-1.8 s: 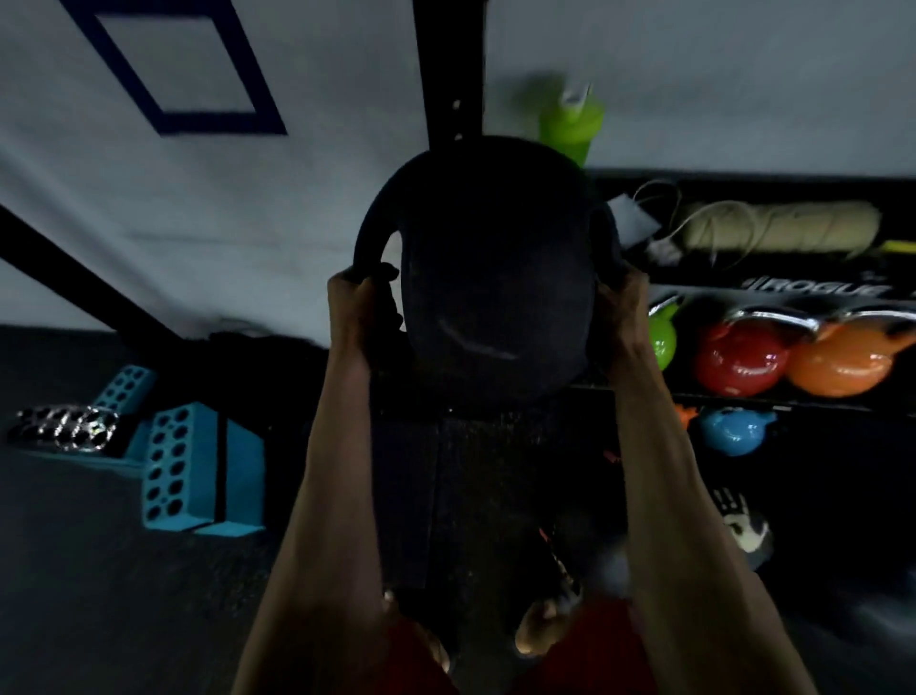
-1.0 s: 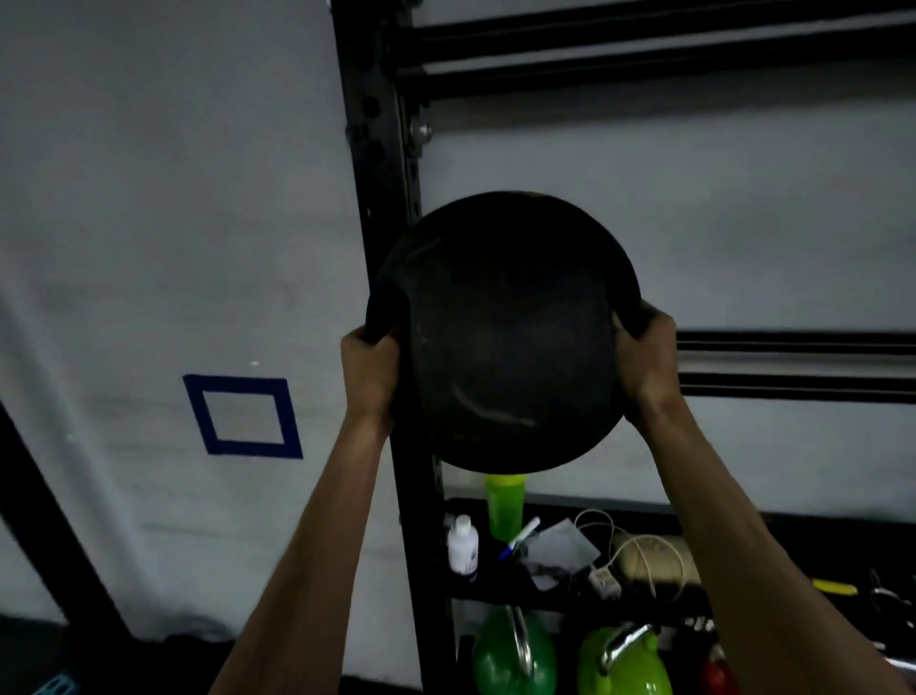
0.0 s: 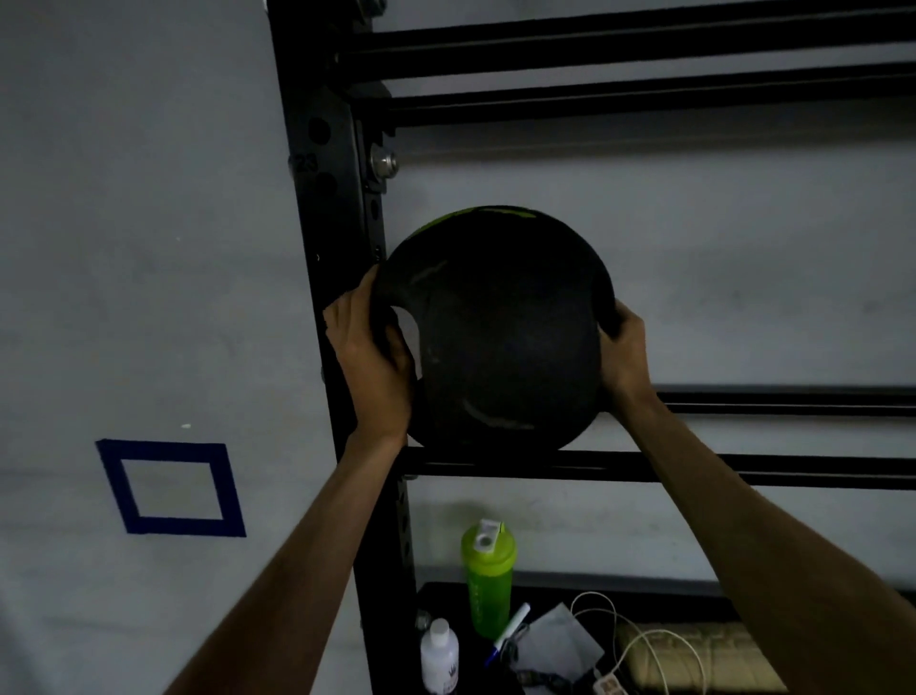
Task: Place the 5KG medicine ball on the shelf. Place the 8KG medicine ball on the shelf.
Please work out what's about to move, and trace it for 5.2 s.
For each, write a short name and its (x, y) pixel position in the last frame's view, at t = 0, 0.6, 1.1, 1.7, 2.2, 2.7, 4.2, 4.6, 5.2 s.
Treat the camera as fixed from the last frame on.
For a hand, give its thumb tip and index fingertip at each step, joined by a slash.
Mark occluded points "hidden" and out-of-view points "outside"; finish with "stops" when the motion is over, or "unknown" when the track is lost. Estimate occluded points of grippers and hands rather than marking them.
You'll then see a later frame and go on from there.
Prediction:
black dual-handle 5KG medicine ball: (495, 331) (487, 330) (479, 330) (458, 321) stops
left hand: (383, 316)/(369, 270) (376, 338)/(375, 268) (390, 328)/(384, 274) (434, 552)/(441, 526) outside outside outside unknown
right hand: (580, 307)/(578, 317) (567, 317)/(556, 319) (575, 340)/(556, 339) (621, 526)/(603, 508) outside outside unknown

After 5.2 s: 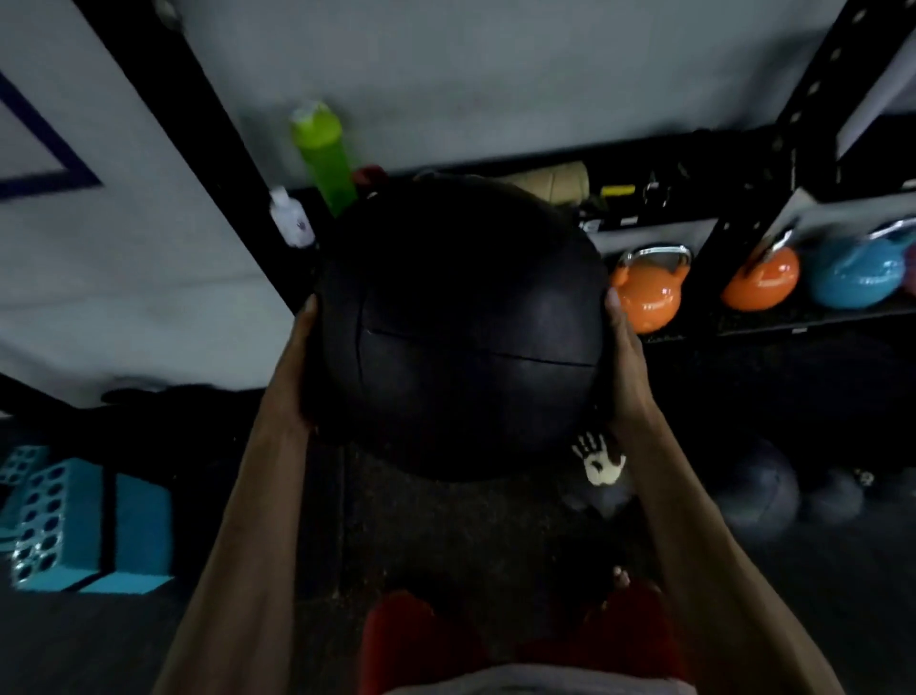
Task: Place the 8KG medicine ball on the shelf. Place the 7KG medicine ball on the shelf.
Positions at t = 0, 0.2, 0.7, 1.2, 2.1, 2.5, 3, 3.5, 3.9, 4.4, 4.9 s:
large black 8KG medicine ball with red tabs: (461, 327) (445, 207) outside hidden hidden hidden hidden hidden hidden hidden hidden
left hand: (319, 304)/(354, 319) (246, 169)/(314, 188) unknown
right hand: (600, 284)/(578, 278) (638, 140)/(598, 148) unknown

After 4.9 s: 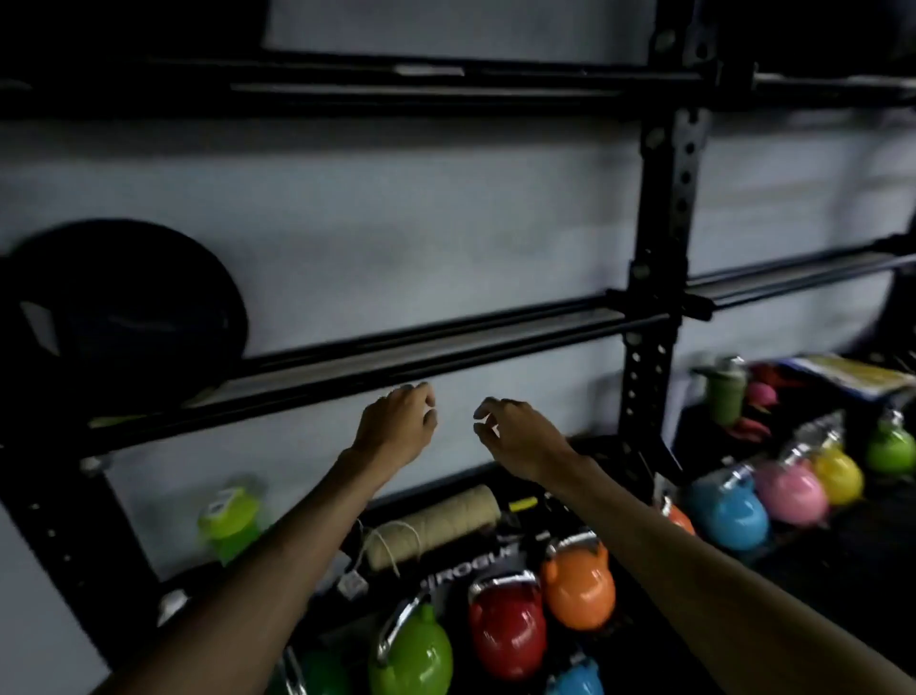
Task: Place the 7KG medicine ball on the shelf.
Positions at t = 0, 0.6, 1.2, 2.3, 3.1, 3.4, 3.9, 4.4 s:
left hand: (439, 415)/(438, 412) outside outside outside outside outside outside outside
right hand: (484, 433)/(483, 426) outside outside outside outside outside outside outside

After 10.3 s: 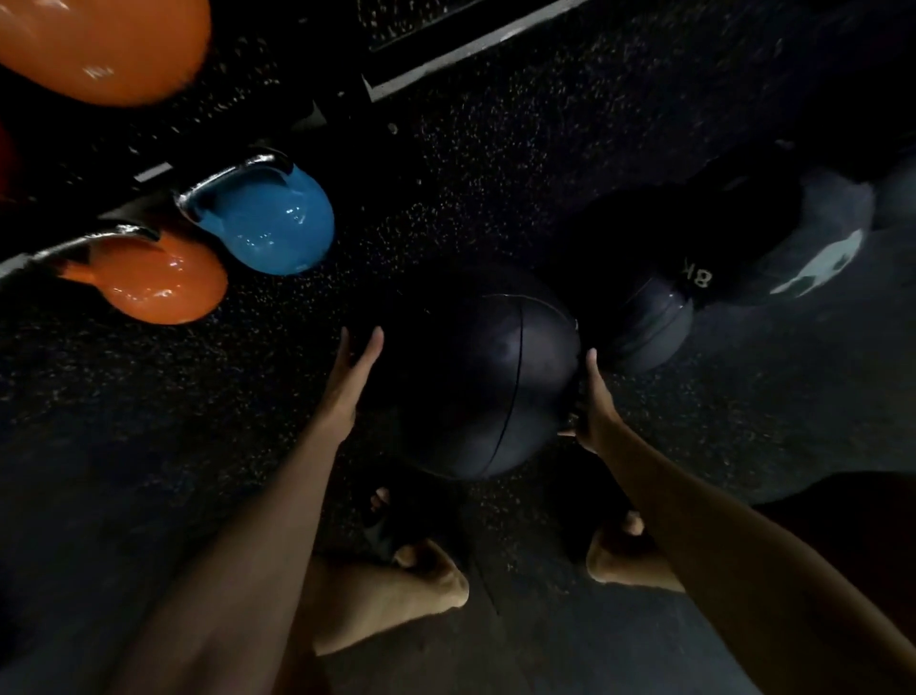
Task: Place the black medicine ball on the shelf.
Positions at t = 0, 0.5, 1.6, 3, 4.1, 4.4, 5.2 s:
left hand: (384, 327)/(351, 323) (362, 342)/(363, 341) unknown

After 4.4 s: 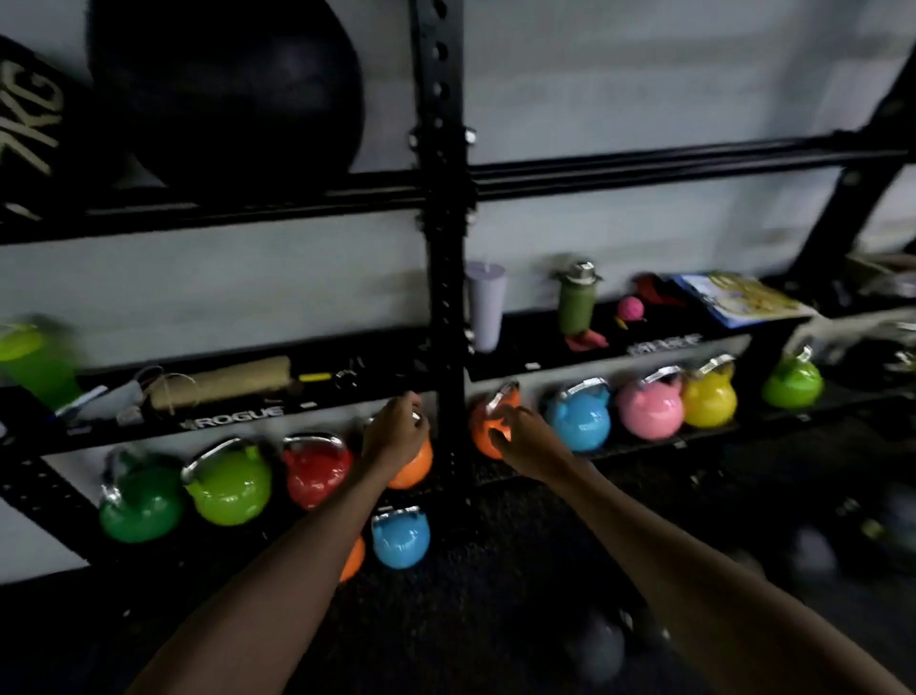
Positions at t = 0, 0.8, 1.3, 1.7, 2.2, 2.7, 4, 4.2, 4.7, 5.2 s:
small black ribbed medicine ball: (591, 649) (591, 649) (591, 649) (591, 649) (585, 638) (611, 595) (755, 160) (738, 90) (598, 90) (569, 109)
left hand: (422, 419)/(421, 410) (642, 616)/(629, 609) (615, 613)/(600, 609) (598, 614)/(568, 601) (585, 599)/(558, 597) (600, 551)/(581, 567) (703, 145)/(650, 138) (673, 77)/(630, 66) (558, 69)/(527, 67) (553, 133)/(522, 92)
right hand: (489, 429)/(492, 428) (711, 637)/(711, 642) (658, 639)/(662, 644) (628, 629)/(636, 654) (611, 616)/(608, 644) (643, 562)/(644, 588) (773, 131)/(735, 122) (746, 82)/(727, 50) (607, 95)/(611, 69) (584, 107)/(582, 100)

